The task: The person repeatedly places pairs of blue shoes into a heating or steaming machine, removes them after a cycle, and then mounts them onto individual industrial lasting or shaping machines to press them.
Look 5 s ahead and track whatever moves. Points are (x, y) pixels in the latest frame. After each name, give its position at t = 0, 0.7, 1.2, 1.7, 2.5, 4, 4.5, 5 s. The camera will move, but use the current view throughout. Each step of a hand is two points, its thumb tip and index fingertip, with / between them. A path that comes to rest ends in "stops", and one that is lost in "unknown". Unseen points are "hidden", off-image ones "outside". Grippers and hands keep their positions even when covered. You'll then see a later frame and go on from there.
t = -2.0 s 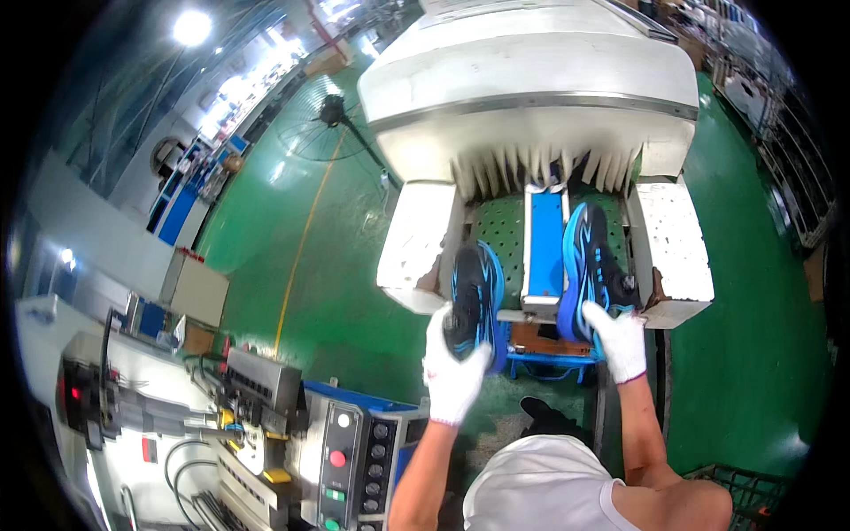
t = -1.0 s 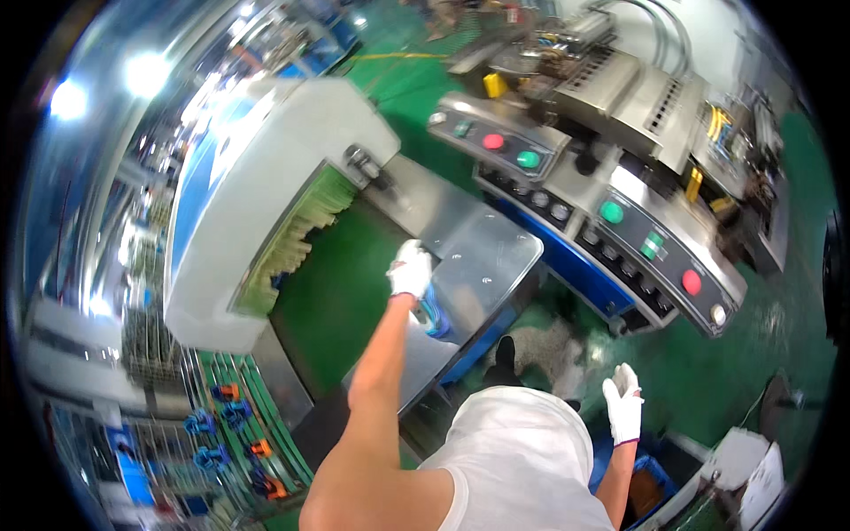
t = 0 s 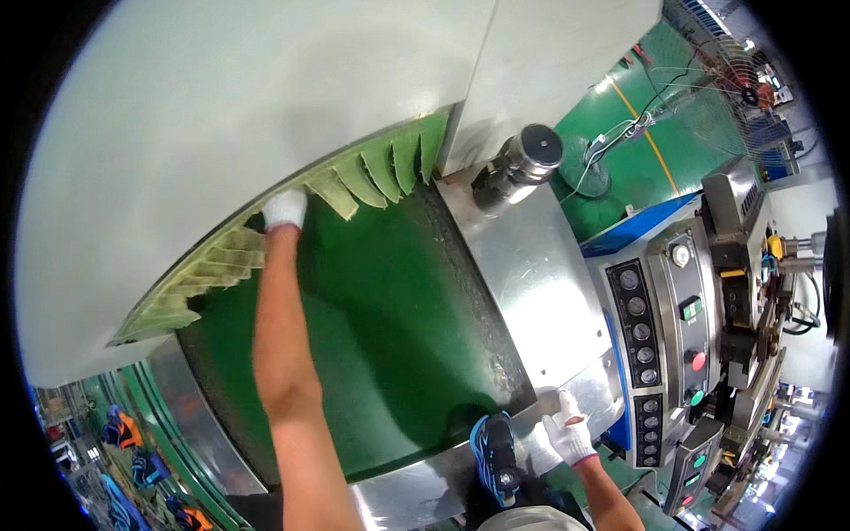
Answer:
blue and black sneaker: hidden (379, 241) (548, 473) (699, 460) (722, 440) (760, 277) (772, 274) (772, 274)
blue and black sneaker: (764, 275) (764, 275) (764, 275) (764, 275) (755, 259) (542, 410) (554, 417) (554, 417)
blue and black sneaker: hidden hidden hidden hidden hidden hidden (195, 325) (175, 318)
left hand: (301, 181)/(291, 179) (378, 253)/(345, 232) (521, 481)/(517, 449) (761, 381)/(778, 355) (760, 262)/(762, 227) (547, 430)/(529, 422) (518, 435)/(503, 414) (204, 290)/(182, 281)
right hand: (548, 421)/(564, 395) (539, 414)/(561, 385) (559, 482)/(585, 433) (683, 485)/(679, 454) (708, 471)/(705, 449) (748, 284)/(759, 264) (636, 395)/(668, 364) (552, 425)/(583, 402)

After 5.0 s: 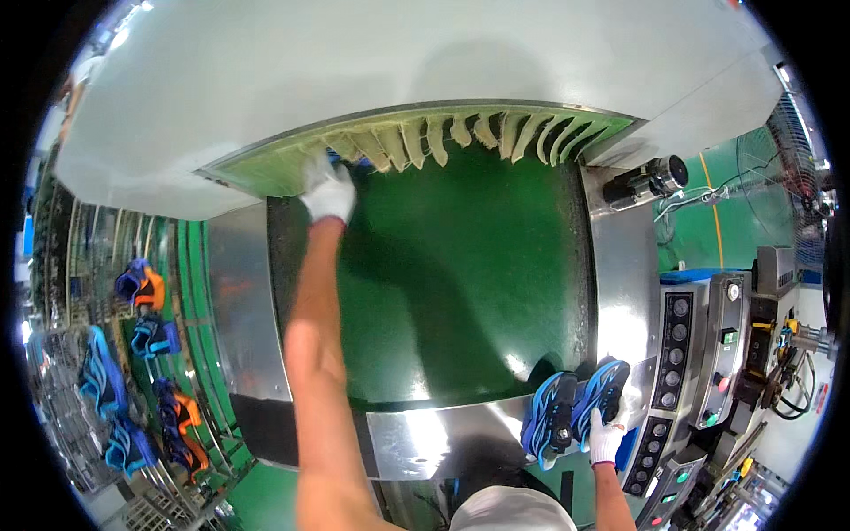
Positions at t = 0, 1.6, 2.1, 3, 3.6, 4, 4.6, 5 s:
blue and black sneaker: (600, 402) (600, 402) (600, 402) (600, 402) (600, 402) (600, 402) (580, 400) (598, 405)
blue and black sneaker: (345, 161) (722, 510) outside (729, 467) (718, 456) (730, 468) (732, 485) (732, 485)
blue and black sneaker: (743, 488) (743, 488) (728, 480) (693, 485) (588, 418) (614, 418) (610, 418) (618, 435)
left hand: (340, 166)/(317, 150) (676, 516)/(683, 509) (721, 474)/(732, 456) (673, 468)/(681, 445) (556, 419)/(543, 400) (579, 428)/(566, 406) (583, 430)/(586, 403) (587, 426)/(595, 399)
right hand: (595, 411)/(623, 400) (663, 500)/(679, 489) outside (726, 466)/(724, 465) (721, 456)/(716, 460) (721, 469)/(729, 470) (594, 437)/(618, 418) (599, 437)/(598, 441)

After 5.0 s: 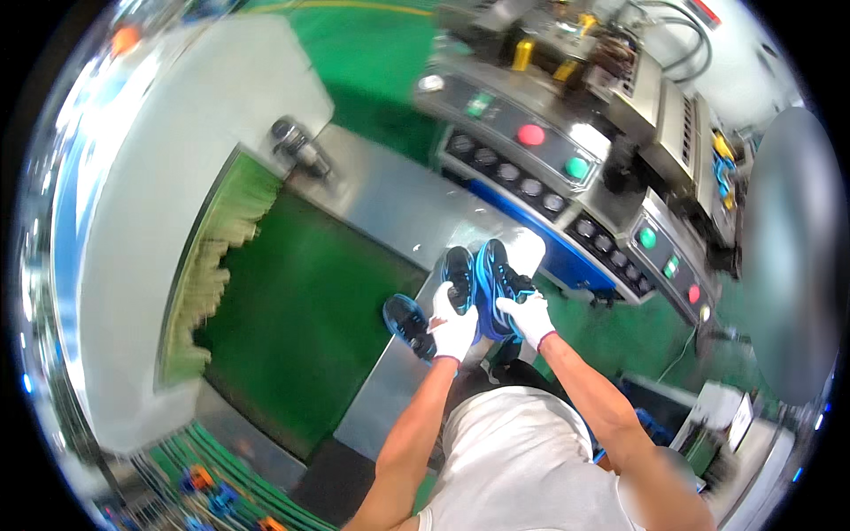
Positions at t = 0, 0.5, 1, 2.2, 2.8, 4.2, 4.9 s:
blue and black sneaker: (458, 285) (643, 362) (713, 462) hidden hidden hidden hidden
blue and black sneaker: (499, 287) (644, 400) (673, 519) hidden hidden hidden hidden
blue and black sneaker: hidden hidden hidden (200, 341) hidden (413, 266) (696, 210)
left hand: (470, 308)/(447, 285) (623, 384)/(644, 355) (701, 459)/(721, 449) (383, 315)/(370, 319) (222, 331)/(212, 330) (446, 301)/(438, 288) (561, 55)/(546, 34)
right hand: (496, 303)/(516, 301) (628, 402)/(608, 409) (661, 509)/(653, 525) (545, 328)/(545, 307) (457, 335)/(452, 300) (440, 314)/(428, 271) (680, 261)/(669, 231)

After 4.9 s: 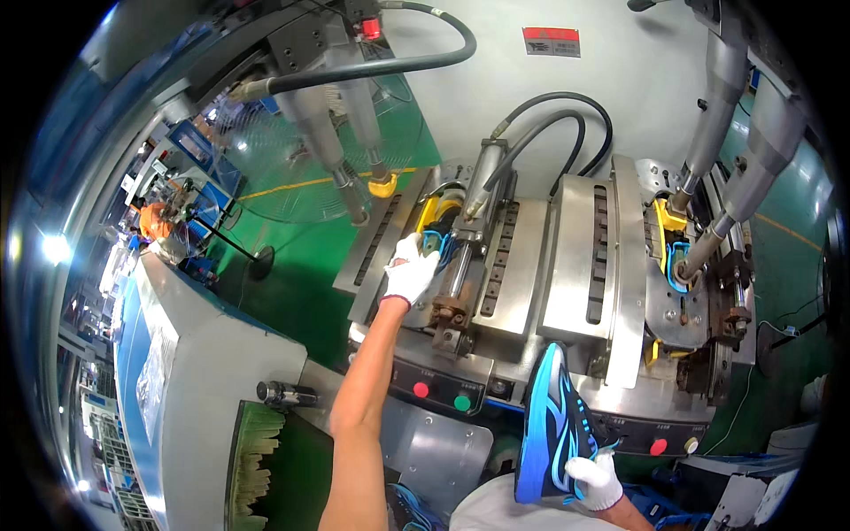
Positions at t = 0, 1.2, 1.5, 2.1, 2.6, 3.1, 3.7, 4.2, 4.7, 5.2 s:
blue and black sneaker: (436, 232) (344, 490) outside (397, 512) stops
blue and black sneaker: (677, 260) (677, 260) (677, 260) (677, 260) (677, 260) (677, 260) (677, 260) (677, 260) (677, 260) (657, 270)
blue and black sneaker: (560, 427) (474, 231) (455, 239) (428, 222) stops
blue and black sneaker: hidden hidden hidden hidden hidden hidden (284, 500) (311, 525) (516, 513) (678, 471)
left hand: (437, 253)/(418, 235) (348, 509)/(328, 508) outside (426, 516)/(409, 525) (333, 499)/(327, 494) (264, 486)/(262, 489) (289, 492)/(284, 489) (347, 522)/(334, 516) (490, 480)/(487, 466) (650, 288)/(628, 264)
right hand: (568, 467)/(570, 425) (456, 228)/(464, 224) (448, 236)/(456, 234) (458, 393)/(437, 356) (415, 489)/(409, 457) (370, 509)/(359, 486) (372, 508)/(362, 483) outside/(367, 509) (525, 513)/(533, 479) (653, 504)/(659, 485)

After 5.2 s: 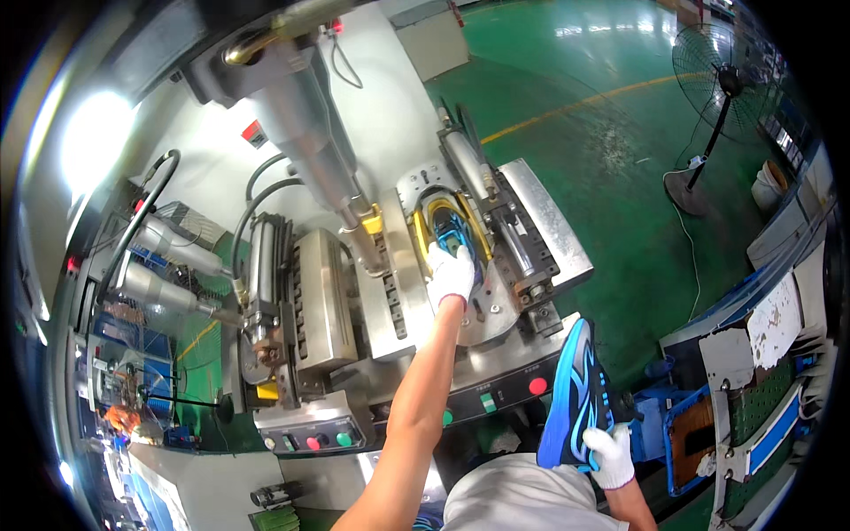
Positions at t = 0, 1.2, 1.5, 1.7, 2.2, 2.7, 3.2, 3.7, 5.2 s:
blue and black sneaker: (408, 527) (408, 527) (408, 527) (408, 527) (403, 505) (407, 497) (563, 475) (773, 386) hidden
blue and black sneaker: (450, 234) (411, 500) (404, 489) (405, 500) (404, 498) (410, 504) (613, 506) (771, 467) hidden
blue and black sneaker: (578, 398) (454, 238) (456, 228) (425, 275) stops
left hand: (457, 252)/(428, 246) (424, 507)/(408, 514) (434, 490)/(413, 501) (428, 520)/(405, 530) (424, 499)/(396, 505) (426, 509)/(408, 506) (552, 513)/(542, 480) (758, 404)/(769, 363) outside
right hand: (583, 437)/(586, 413) (448, 240)/(462, 233) (455, 225)/(459, 213) (423, 361)/(417, 319) (438, 481)/(425, 455) (434, 494)/(436, 483) (604, 502)/(620, 484) (761, 464)/(776, 467) (543, 434)/(551, 428)

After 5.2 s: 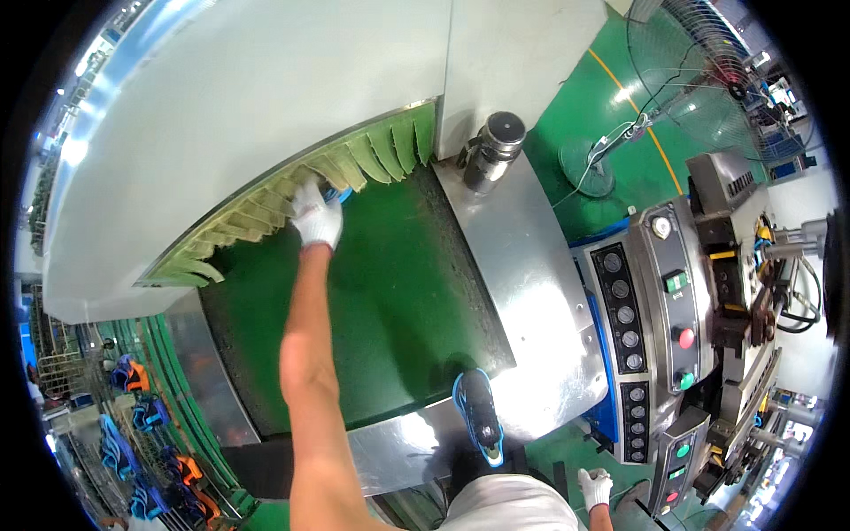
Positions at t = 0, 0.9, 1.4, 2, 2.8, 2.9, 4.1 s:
blue and black sneaker: (479, 417) (479, 417) (479, 417) (479, 417) (479, 417) (479, 417) (480, 386)
blue and black sneaker: (757, 259) (757, 259) (757, 259) (713, 234) (510, 392) (503, 400) (522, 364)
blue and black sneaker: (336, 195) (491, 351) (720, 422) (722, 432) (712, 237) (704, 233) (752, 269)
left hand: (336, 201)/(315, 183) (464, 368)/(450, 331) (737, 394)/(757, 371) (721, 240)/(718, 211) (516, 412)/(492, 403) (510, 419)/(485, 413) (485, 417)/(463, 391)
right hand: (584, 471)/(589, 475) (577, 436)/(587, 409) (692, 433)/(696, 399) (694, 465)/(691, 439) (703, 226)/(698, 227) (698, 221)/(693, 225) (510, 400)/(530, 395)

